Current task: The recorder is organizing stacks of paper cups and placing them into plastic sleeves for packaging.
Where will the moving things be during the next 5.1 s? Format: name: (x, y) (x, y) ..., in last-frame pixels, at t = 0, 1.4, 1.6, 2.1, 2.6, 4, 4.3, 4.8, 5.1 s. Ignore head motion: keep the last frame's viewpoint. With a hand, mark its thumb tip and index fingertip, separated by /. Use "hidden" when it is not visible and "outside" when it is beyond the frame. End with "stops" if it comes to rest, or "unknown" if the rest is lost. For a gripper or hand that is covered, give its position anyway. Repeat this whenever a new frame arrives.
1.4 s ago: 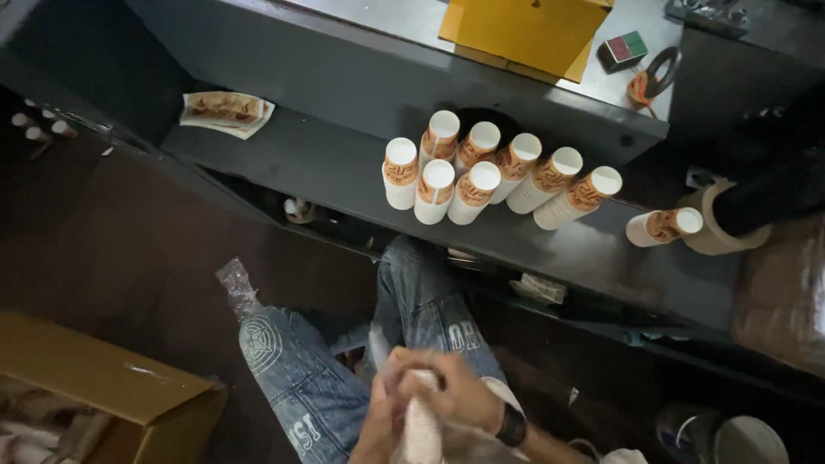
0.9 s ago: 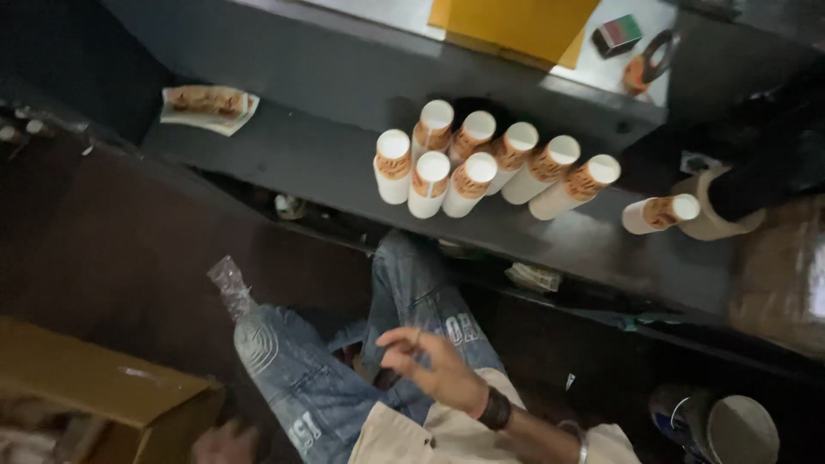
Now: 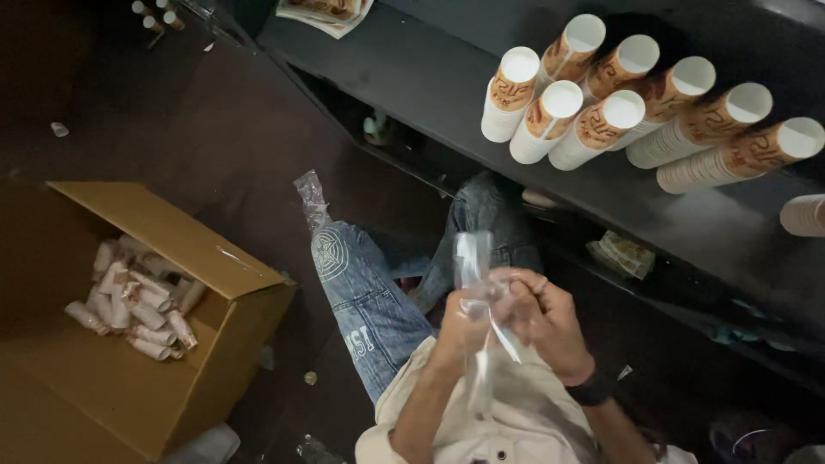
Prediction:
stack of paper cups: (739, 157) (672, 242) (505, 338) (486, 373) hidden hidden hidden hidden hidden
bundle of clear plastic sleeves: (473, 264) (568, 221) (544, 245) (459, 319) hidden (487, 245) (491, 270) (491, 318) (513, 143)
clear plastic sleeve: (496, 329) (679, 247) (513, 333) (484, 354) hidden hidden hidden hidden hidden
clear plastic sleeve: hidden hidden hidden hidden hidden (452, 286) (471, 326) (527, 359) (624, 170)
left hand: (503, 299)/(511, 306) (611, 247)/(611, 248) (562, 282)/(560, 287) (473, 347)/(477, 332) unknown
right hand: (509, 300)/(493, 281) (670, 228)/(682, 225) (578, 317)/(559, 310) (527, 283)/(501, 278) (527, 282)/(514, 266) (532, 285)/(519, 260) (554, 297)/(540, 312) (549, 350)/(544, 348) (656, 130)/(651, 119)

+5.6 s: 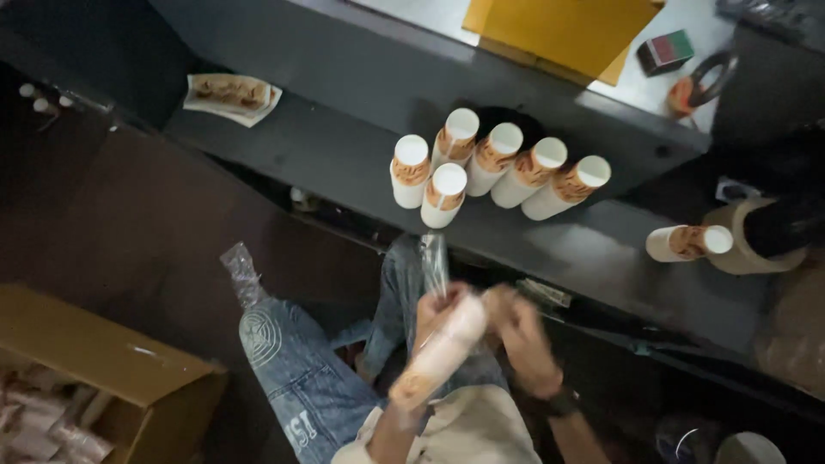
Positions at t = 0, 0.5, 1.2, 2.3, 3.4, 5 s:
stack of paper cups: (438, 351) (424, 411) hidden hidden hidden hidden
stack of paper cups: (443, 196) (443, 196) (443, 196) (443, 196) (464, 256) hidden
bundle of clear plastic sleeves: (434, 264) (386, 350) (359, 364) hidden hidden hidden
clear plastic sleeve: (442, 345) (422, 393) hidden hidden hidden hidden
clear plastic sleeve: hidden hidden hidden (435, 361) (471, 258) hidden
left hand: (463, 294)/(468, 289) (412, 385)/(419, 379) (370, 374)/(346, 346) (415, 362)/(422, 356) (431, 259)/(437, 250) (371, 220)/(318, 180)
right hand: (487, 310)/(480, 311) (450, 314)/(430, 325) (385, 392)/(380, 353) (450, 342)/(434, 347) (453, 245)/(457, 229) unknown

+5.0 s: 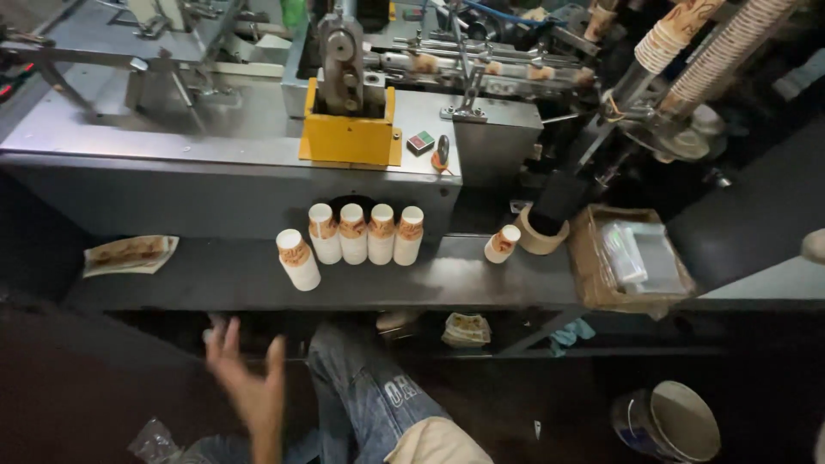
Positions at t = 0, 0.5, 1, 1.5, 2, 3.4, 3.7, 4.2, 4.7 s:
stack of paper cups: (298, 260) (319, 269) (312, 271) stops
tall stack of paper cups: hidden hidden (356, 397) (470, 244) (453, 237) (453, 253) (442, 255) (446, 247) (478, 261)
left hand: (281, 341)/(227, 323) (333, 296)/(300, 281) (302, 360)/(307, 349) (438, 311)/(419, 285) (436, 276)/(408, 262) (371, 300)/(347, 299) (432, 286)/(404, 266) (433, 276)/(406, 267) (424, 281)/(395, 274)

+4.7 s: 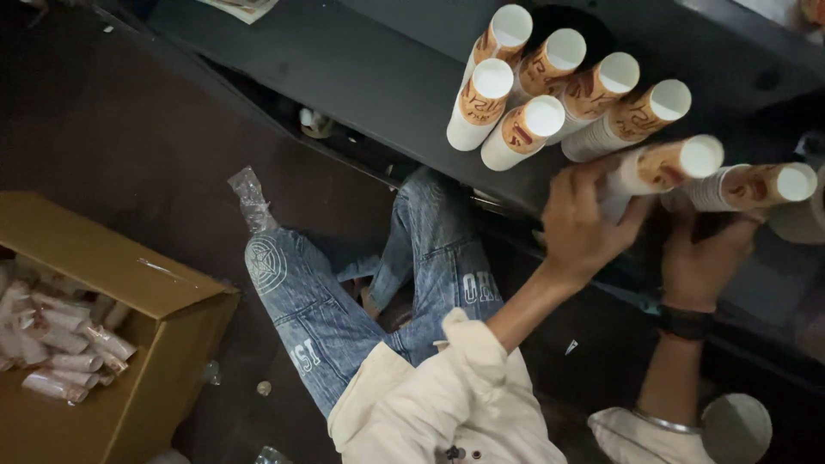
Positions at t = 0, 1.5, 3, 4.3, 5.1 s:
tall stack of paper cups: (741, 188) outside hidden hidden hidden
stack of paper cups: (661, 169) (575, 148) stops
tall stack of paper cups: hidden hidden (704, 181) (733, 211) (779, 229)
left hand: (643, 190)/(606, 160) (556, 201)/(555, 182) (621, 215)/(591, 180) (646, 246)/(631, 207) (628, 236)/(598, 210)
right hand: (685, 201)/(745, 184) outside (610, 205)/(663, 161) (629, 228)/(676, 199) (747, 238)/(778, 223)

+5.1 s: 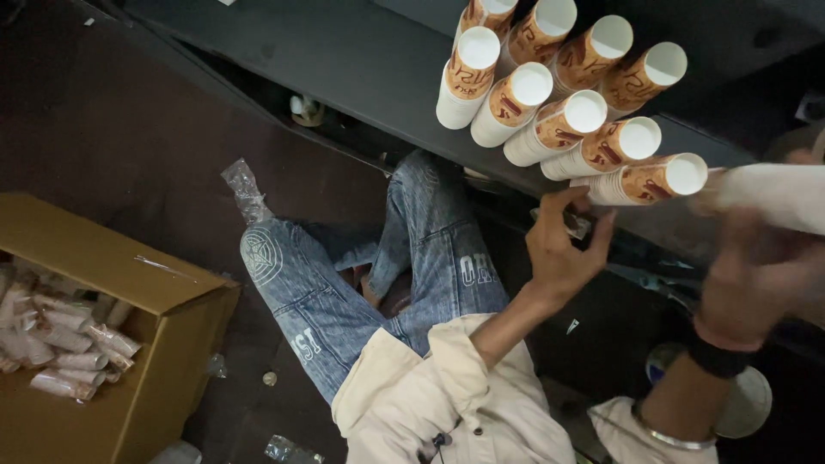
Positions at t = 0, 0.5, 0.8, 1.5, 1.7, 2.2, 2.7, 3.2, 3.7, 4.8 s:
tall stack of paper cups: (767, 197) (691, 200) (703, 197) (702, 201) (702, 201) (702, 201) (702, 201) (702, 201) (732, 200) (711, 183)
short stack of paper cups: hidden hidden hidden outside (705, 221) (739, 231) (739, 231) (722, 229) hidden hidden
few nested paper cups: hidden hidden hidden hidden hidden hidden outside (729, 226) (738, 191) hidden
left hand: (615, 213)/(583, 188) (538, 245)/(534, 224) (523, 254)/(522, 238) (520, 254)/(521, 240) (522, 253)/(521, 240) (521, 256)/(520, 243) (523, 258)/(523, 244) (519, 256)/(518, 244) (529, 256)/(528, 245) (527, 257)/(523, 244)
right hand: (735, 209)/(767, 192) (638, 212)/(684, 195) (670, 205)/(745, 175) (818, 241)/outside (651, 221)/(706, 225) (699, 231)/(788, 208) (817, 261)/outside (672, 229)/(739, 204) (680, 206)/(728, 178) outside

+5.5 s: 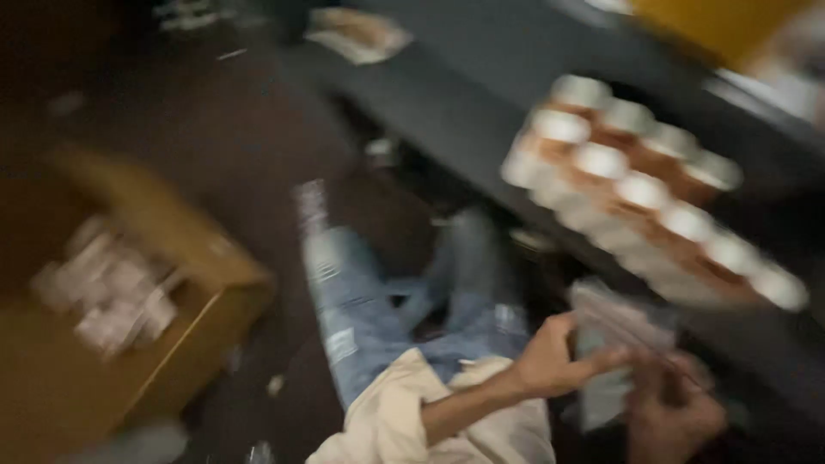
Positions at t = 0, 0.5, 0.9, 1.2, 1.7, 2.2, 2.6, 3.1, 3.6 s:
tall stack of paper cups: (748, 281) (748, 281) (748, 281) (748, 281) (748, 281) (748, 281) (748, 281) (585, 313) (499, 330)
bundle of clear plastic sleeves: (616, 335) (409, 270) (507, 332) (425, 306) (481, 301) (504, 385) (624, 303) (620, 299) (461, 298)
clear plastic sleeve: hidden hidden hidden (540, 297) (508, 325) (584, 339) (671, 356) (573, 329) (518, 313)
left hand: (622, 366)/(618, 319) (430, 291)/(433, 285) (499, 345)/(500, 339) (466, 315)/(468, 308) (512, 338)/(514, 320) (505, 408)/(525, 397) (651, 345)/(649, 344) (645, 311)/(644, 310) (476, 327)/(488, 315)
right hand: (643, 355)/(639, 378) (456, 385)/(453, 380) (550, 341)/(561, 308) (625, 266)/(608, 263) (562, 307)/(552, 300) unknown

